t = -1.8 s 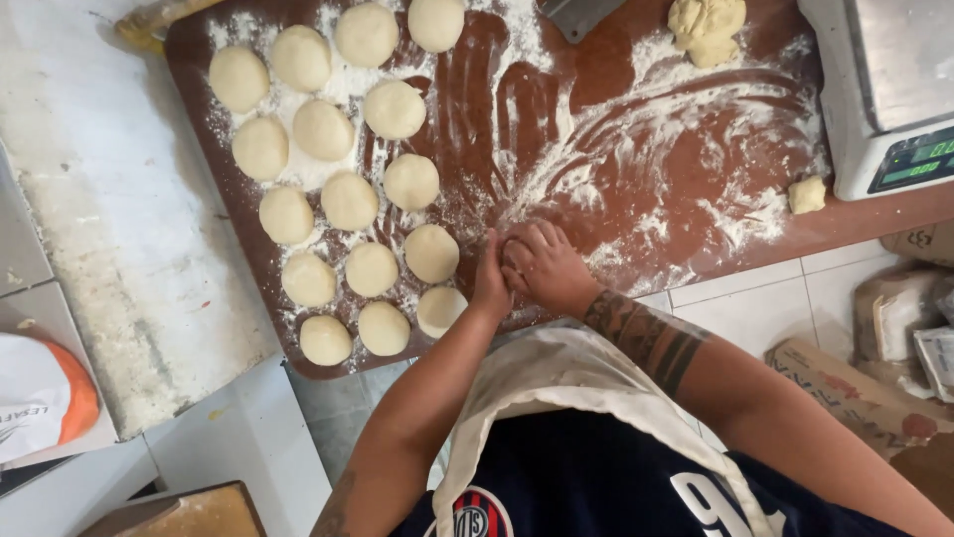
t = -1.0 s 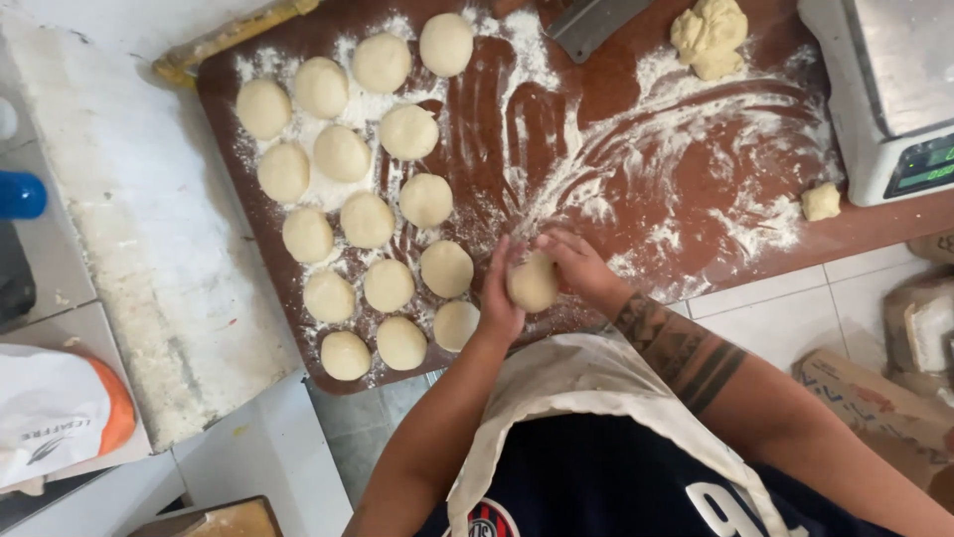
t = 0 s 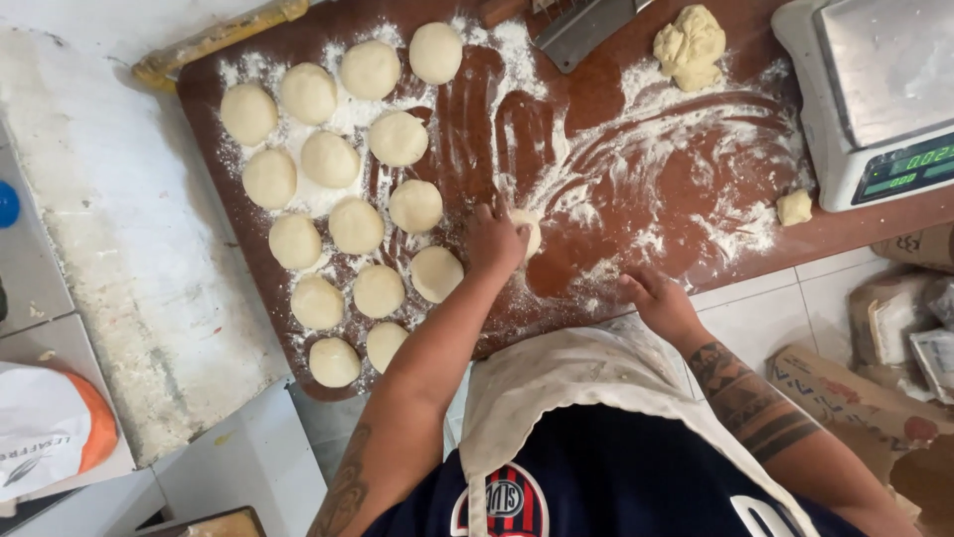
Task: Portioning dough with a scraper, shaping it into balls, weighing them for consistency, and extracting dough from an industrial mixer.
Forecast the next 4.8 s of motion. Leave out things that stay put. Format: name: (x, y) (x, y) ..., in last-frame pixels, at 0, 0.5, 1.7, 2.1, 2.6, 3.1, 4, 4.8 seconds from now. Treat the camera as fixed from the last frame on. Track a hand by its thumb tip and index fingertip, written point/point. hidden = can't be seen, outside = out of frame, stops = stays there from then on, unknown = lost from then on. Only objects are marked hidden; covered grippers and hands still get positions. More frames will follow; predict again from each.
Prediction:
smooth dough ball: (520, 234) (526, 257) (467, 113) stops
portion of dough: (690, 46) (690, 46) (683, 41) (672, 48) (600, 224) (583, 218) (585, 248) (585, 259)
left hand: (528, 228)/(498, 198) (533, 246)/(511, 233) (466, 332)/(451, 323) (520, 358)/(500, 349) (544, 310)/(537, 297) (565, 203)/(554, 205) (585, 220)/(575, 221) (572, 207)/(561, 206)
right hand: (621, 277)/(622, 276) (538, 249)/(541, 233) (690, 89)/(689, 33) (687, 75)/(670, 46) (608, 218)/(599, 205) (615, 195)/(600, 174) (607, 222)/(588, 235) (607, 199)/(571, 231)

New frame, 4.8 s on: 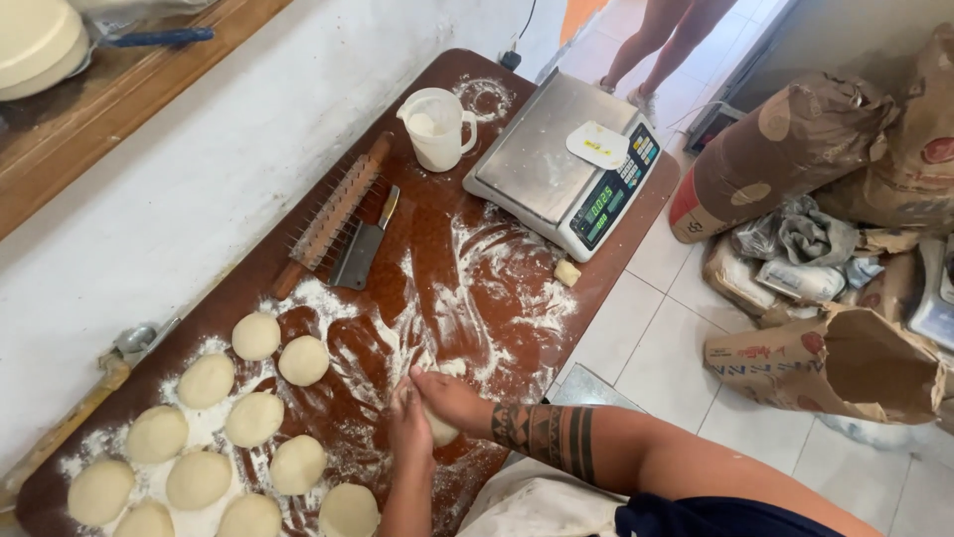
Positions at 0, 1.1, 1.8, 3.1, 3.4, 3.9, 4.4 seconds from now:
portion of dough: (437, 418) (457, 382) (445, 394) (411, 420) hidden hidden hidden
left hand: (388, 393)/(392, 393) (404, 421)/(409, 419) (421, 388)/(430, 395) (373, 413)/(388, 380) (378, 410)/(398, 394) (392, 416)/(412, 406) (398, 417)/(425, 398)
right hand: (409, 370)/(405, 408) (454, 386)/(461, 367) (441, 393)/(448, 373) (405, 433)/(401, 392) (440, 437)/(450, 426) (433, 434)/(446, 424) (417, 439)/(405, 422)

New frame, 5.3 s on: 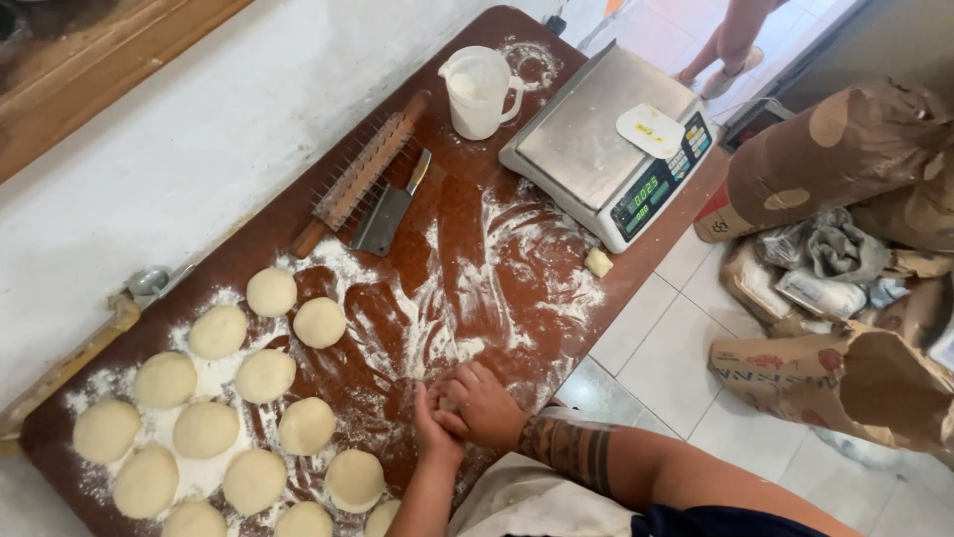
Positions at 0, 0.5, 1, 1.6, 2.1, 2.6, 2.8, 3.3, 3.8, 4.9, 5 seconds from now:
portion of dough: hidden (446, 410) (450, 393) hidden hidden (437, 404) (464, 410) (414, 403) (436, 395) (356, 369) (356, 369)
left hand: (416, 384)/(451, 380) (406, 390)/(434, 370) (417, 381)/(439, 366) (406, 386)/(423, 377) (402, 389)/(432, 376) (402, 383)/(430, 375) (402, 398)/(427, 375) (397, 380)/(397, 373) (452, 403)/(430, 382) (374, 390)/(348, 397) (392, 414)/(362, 414)
right hand: (435, 410)/(439, 396) (437, 404)/(442, 390) (442, 403)/(459, 390) (437, 414)/(452, 405) (427, 416)/(429, 407) (424, 425)/(433, 397) (449, 404)/(451, 387) (478, 377)/(478, 367) (517, 397)/(521, 389) (533, 397)/(534, 386) (534, 393)/(535, 384)

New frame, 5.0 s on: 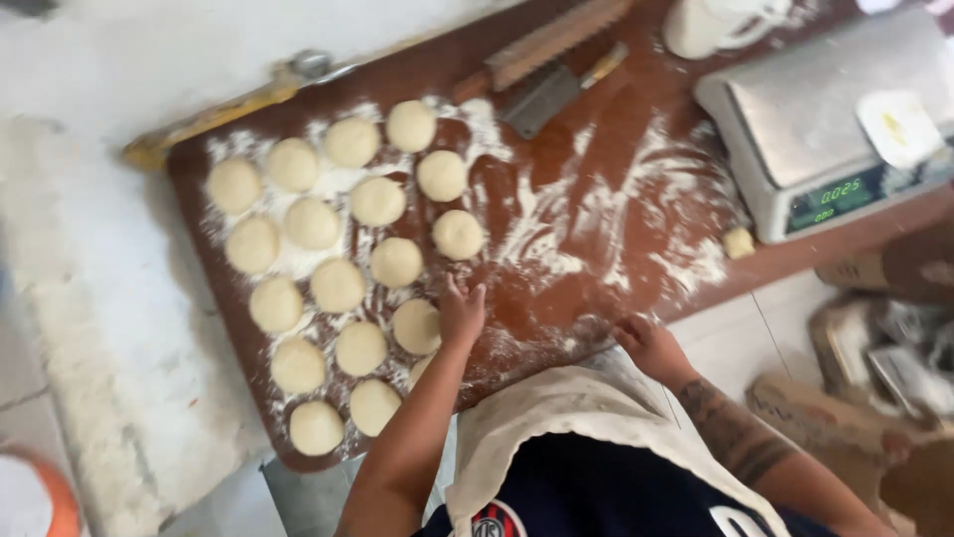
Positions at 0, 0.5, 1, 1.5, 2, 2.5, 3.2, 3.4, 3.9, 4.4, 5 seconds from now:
small dough scrap: (738, 243) (740, 237) (709, 227) (699, 218) stops
white plastic dough scraper: (899, 128) (899, 128) (899, 128) (910, 122) (878, 140) (698, 272) stops
left hand: (482, 288)/(450, 277) (501, 355)/(486, 343) (527, 417)/(513, 413) (533, 437)/(533, 422) (529, 426)/(519, 428) (541, 427)/(521, 428) (393, 424)/(390, 438) (339, 431)/(325, 419) (349, 404)/(318, 372) (389, 429)/(373, 410) (496, 354)/(457, 316)
right hand: (616, 333)/(617, 326) (746, 272)/(734, 237) (727, 238)/(734, 225) (927, 140)/outside (892, 170)/(885, 176) (742, 266)/(739, 266) (694, 387)/(699, 390) (647, 421)/(653, 418) (659, 482)/(661, 484) (637, 490)/(639, 487) (719, 487)/(711, 486)

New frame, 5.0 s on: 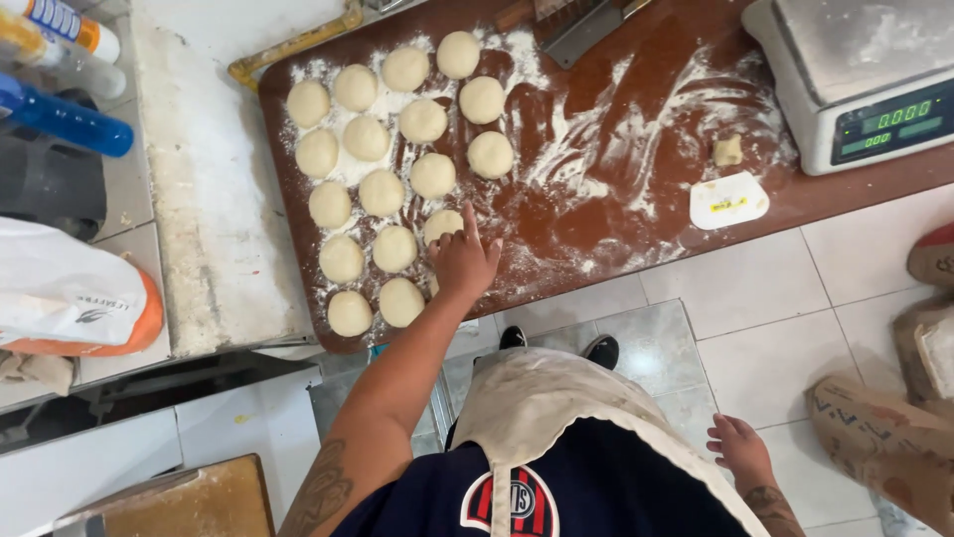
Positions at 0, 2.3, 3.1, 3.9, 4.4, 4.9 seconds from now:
white plastic dough scraper: (729, 201) (749, 180) (766, 347) outside outside outside
left hand: (498, 242)/(465, 202) (741, 206)/(736, 155) (752, 339)/(775, 333) outside outside outside

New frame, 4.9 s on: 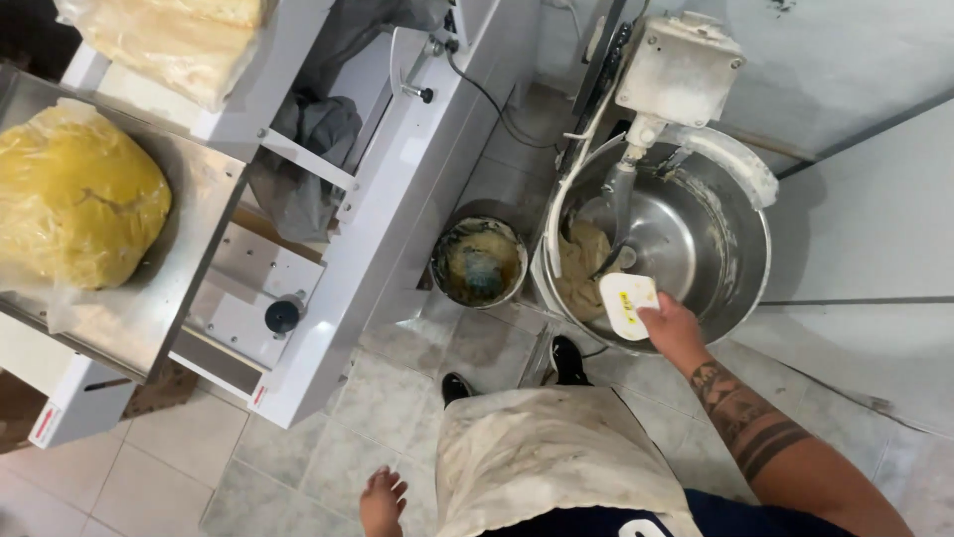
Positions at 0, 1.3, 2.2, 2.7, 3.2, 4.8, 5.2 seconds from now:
white plastic dough scraper: (628, 304) hidden hidden outside outside (571, 477) (630, 410)
right hand: (640, 311)/(647, 321) (834, 143)/(813, 156) (781, 52)/(734, 80) (755, 73)/(728, 100) (757, 74)/(730, 97) (608, 336)/(599, 340) (623, 400)/(612, 393)

